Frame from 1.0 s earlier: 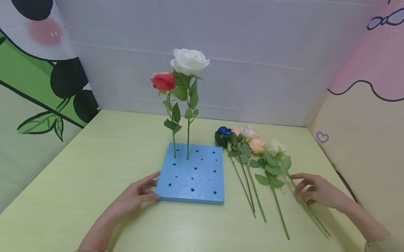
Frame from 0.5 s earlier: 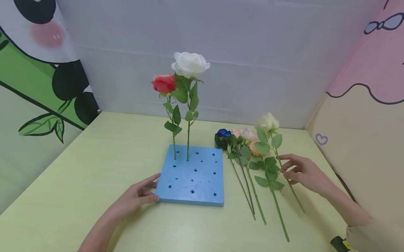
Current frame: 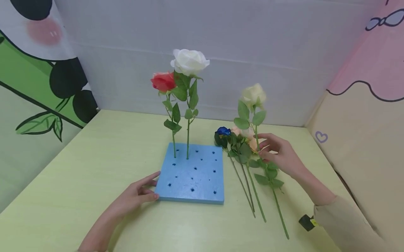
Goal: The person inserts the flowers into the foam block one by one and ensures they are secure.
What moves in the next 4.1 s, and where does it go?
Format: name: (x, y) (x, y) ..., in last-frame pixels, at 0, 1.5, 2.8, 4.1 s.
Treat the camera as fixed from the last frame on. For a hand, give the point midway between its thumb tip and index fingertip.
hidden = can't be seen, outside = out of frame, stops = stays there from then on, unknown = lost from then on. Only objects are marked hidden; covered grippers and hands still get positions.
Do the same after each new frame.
cream yellow rose: (256, 125) (216, 115) (210, 118) (208, 118)
right hand: (252, 144) (205, 128) (199, 133) (197, 136)

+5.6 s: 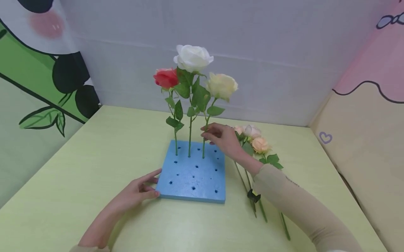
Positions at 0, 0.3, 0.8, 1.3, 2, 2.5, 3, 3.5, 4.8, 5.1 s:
right hand: (197, 133) (197, 133) (196, 132) (196, 133) (197, 133) (202, 136) (225, 139) (255, 154) (272, 186) (274, 193)

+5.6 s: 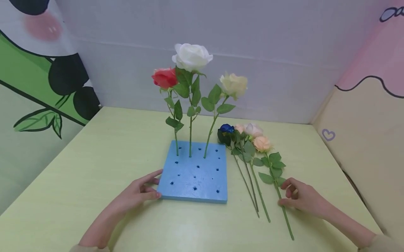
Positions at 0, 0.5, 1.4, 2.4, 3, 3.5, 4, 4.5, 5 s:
peach orange rose: (273, 175) (276, 175) (277, 169) (277, 148) (272, 129) (255, 121) (239, 114) (229, 112) (228, 114)
right hand: (273, 196) (276, 195) (276, 192) (270, 173) (260, 158) (243, 149) (228, 137) (219, 133) (217, 136)

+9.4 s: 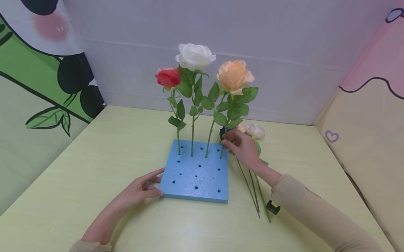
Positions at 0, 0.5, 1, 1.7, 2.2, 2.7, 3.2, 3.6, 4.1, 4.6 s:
right hand: (218, 140) (218, 140) (218, 141) (219, 143) (221, 143) (230, 149) (243, 156) (248, 162) (250, 168) (249, 172)

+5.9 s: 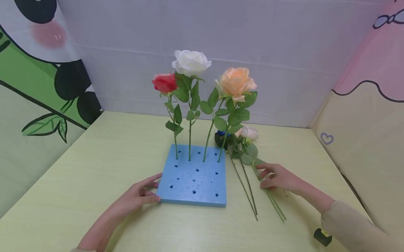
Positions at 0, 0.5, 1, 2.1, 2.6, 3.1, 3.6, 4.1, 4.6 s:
pale pink rose: (254, 167) (254, 167) (259, 164) (274, 129) (277, 110) (278, 98) (250, 96) (220, 102) (201, 111)
right hand: (251, 175) (252, 175) (257, 172) (269, 143) (269, 134) (267, 125) (243, 126) (217, 129) (197, 135)

